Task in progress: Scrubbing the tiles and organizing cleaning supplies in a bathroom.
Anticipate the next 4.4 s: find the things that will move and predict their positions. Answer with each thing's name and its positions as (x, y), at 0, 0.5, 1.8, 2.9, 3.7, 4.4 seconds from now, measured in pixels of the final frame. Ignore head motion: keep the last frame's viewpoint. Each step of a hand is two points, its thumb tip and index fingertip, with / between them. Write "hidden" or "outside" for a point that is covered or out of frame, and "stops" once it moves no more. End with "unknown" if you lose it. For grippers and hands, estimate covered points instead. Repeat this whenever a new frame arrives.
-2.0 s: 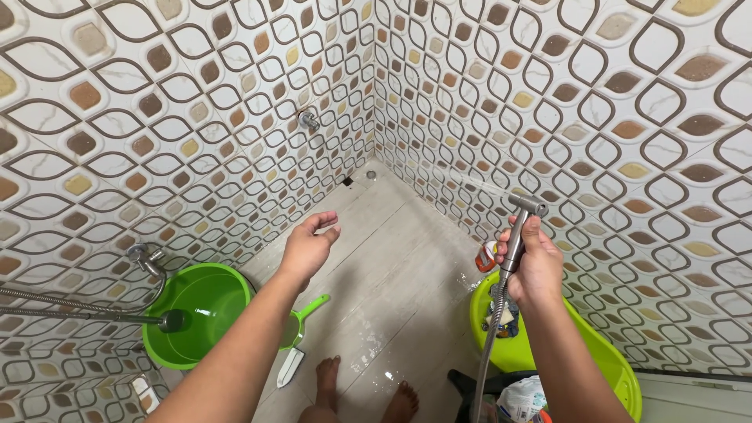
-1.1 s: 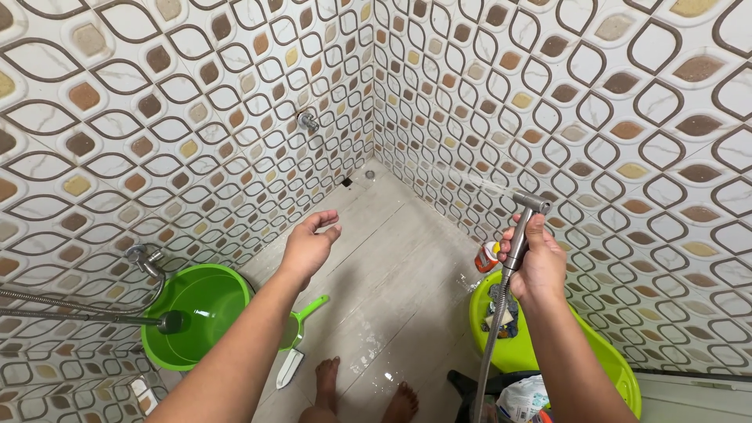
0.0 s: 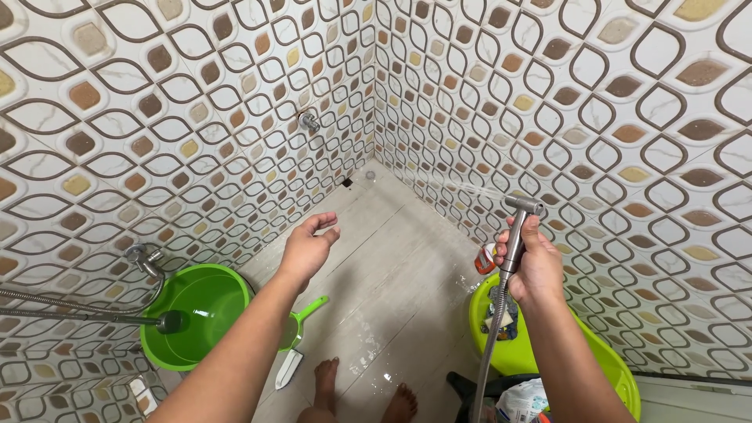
metal handheld bidet sprayer: (516, 230) (526, 223) (524, 226) (529, 220) stops
right hand: (534, 216)/(509, 222) (547, 210)/(520, 215) (540, 210)/(517, 219) (548, 206)/(521, 213) (547, 205)/(520, 214) (554, 206)/(527, 213)

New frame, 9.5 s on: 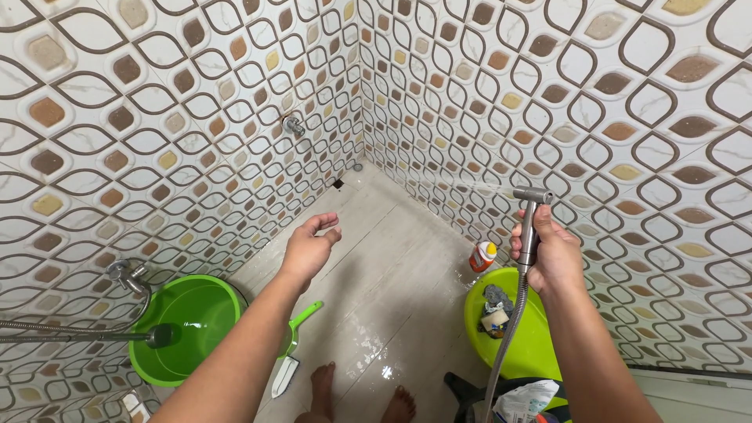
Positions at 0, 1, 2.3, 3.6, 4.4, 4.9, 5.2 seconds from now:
metal handheld bidet sprayer: (529, 222) (512, 214) (496, 221) (467, 243) (480, 234) (457, 245) (435, 255)
left hand: (338, 231)/(336, 217) (338, 230)/(335, 216) (334, 230)/(331, 216) (326, 232)/(323, 218) (325, 235)/(322, 221) (317, 236)/(314, 222) (294, 254)/(291, 240)
right hand: (546, 206)/(521, 215) (528, 198)/(504, 208) (507, 204)/(485, 216) (469, 231)/(456, 241) (487, 219)/(470, 229) (460, 234)/(445, 244) (442, 239)/(427, 251)

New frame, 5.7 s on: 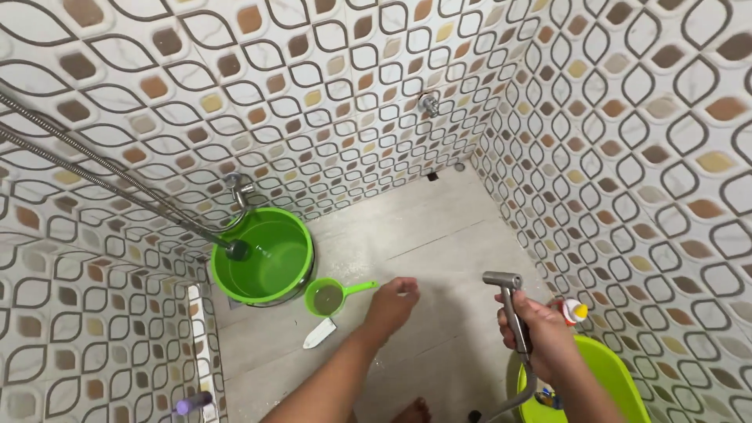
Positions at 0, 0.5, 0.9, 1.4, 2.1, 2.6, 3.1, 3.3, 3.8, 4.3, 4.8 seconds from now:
metal handheld bidet sprayer: (509, 307) (581, 344) (643, 377) (563, 330) (459, 297) (481, 314) (558, 383) outside outside outside outside
left hand: (417, 292)/(414, 283) (498, 309)/(497, 304) (544, 320)/(543, 311) (498, 298)/(496, 292) (419, 289)/(420, 286) (459, 317)/(472, 300) (543, 366)/(560, 358) (574, 418)/(582, 415) outside outside outside
right hand: (519, 293)/(498, 302) (598, 341)/(571, 342) (671, 381)/(643, 366) (583, 319)/(557, 319) (471, 285)/(452, 288) (473, 309)/(475, 304) (543, 382)/(567, 384) outside outside outside outside

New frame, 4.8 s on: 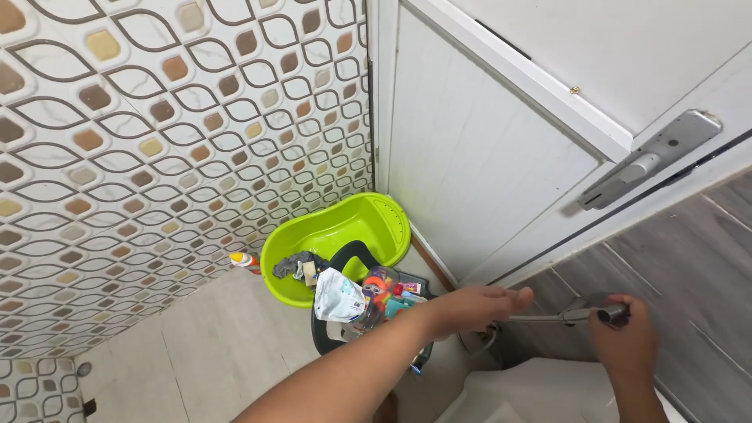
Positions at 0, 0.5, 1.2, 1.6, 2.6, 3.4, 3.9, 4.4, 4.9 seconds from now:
metal handheld bidet sprayer: (597, 315) (593, 318) (574, 281) hidden hidden hidden hidden hidden hidden
left hand: (525, 295)/(521, 304) (497, 291)/(501, 292) (358, 253)/(364, 247) (238, 275)/(255, 267) outside outside outside outside outside
right hand: (593, 310)/(613, 304) (592, 315)/(606, 304) (573, 269)/(603, 246) (381, 228)/(382, 218) (97, 309)/(103, 304) outside outside outside outside

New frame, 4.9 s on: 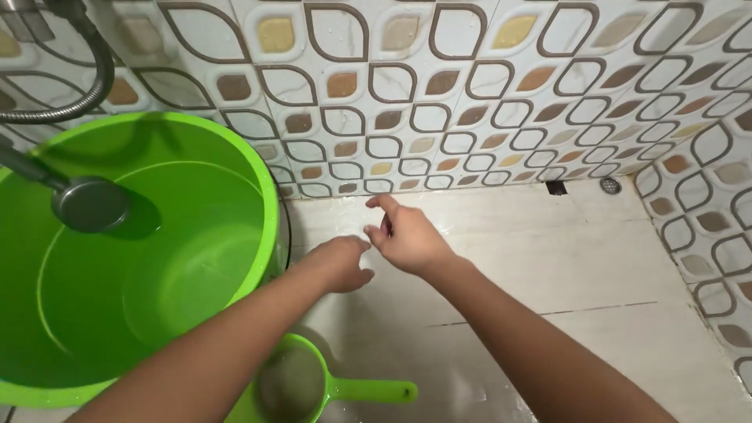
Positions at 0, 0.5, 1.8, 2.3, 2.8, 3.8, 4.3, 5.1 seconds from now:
green plastic water dipper: (294, 383) (294, 383) (339, 375) (334, 375) (343, 369) (335, 376) (345, 374) (417, 347)
white scrub brush with blue bristles: outside outside outside outside outside (353, 361) (349, 355) (402, 347)
left hand: (370, 275)/(371, 243) (350, 292)/(345, 255) (340, 328)/(355, 322) (335, 351)/(342, 324) (314, 363)/(332, 313) (338, 307)/(326, 315) (322, 335)/(327, 327) (379, 318)/(384, 312)
right hand: (367, 233)/(368, 214) (360, 324)/(359, 290) (360, 353)/(360, 331) (332, 379)/(336, 375) outside (347, 378)/(367, 358) (360, 396)/(358, 367) (418, 349)/(420, 340)

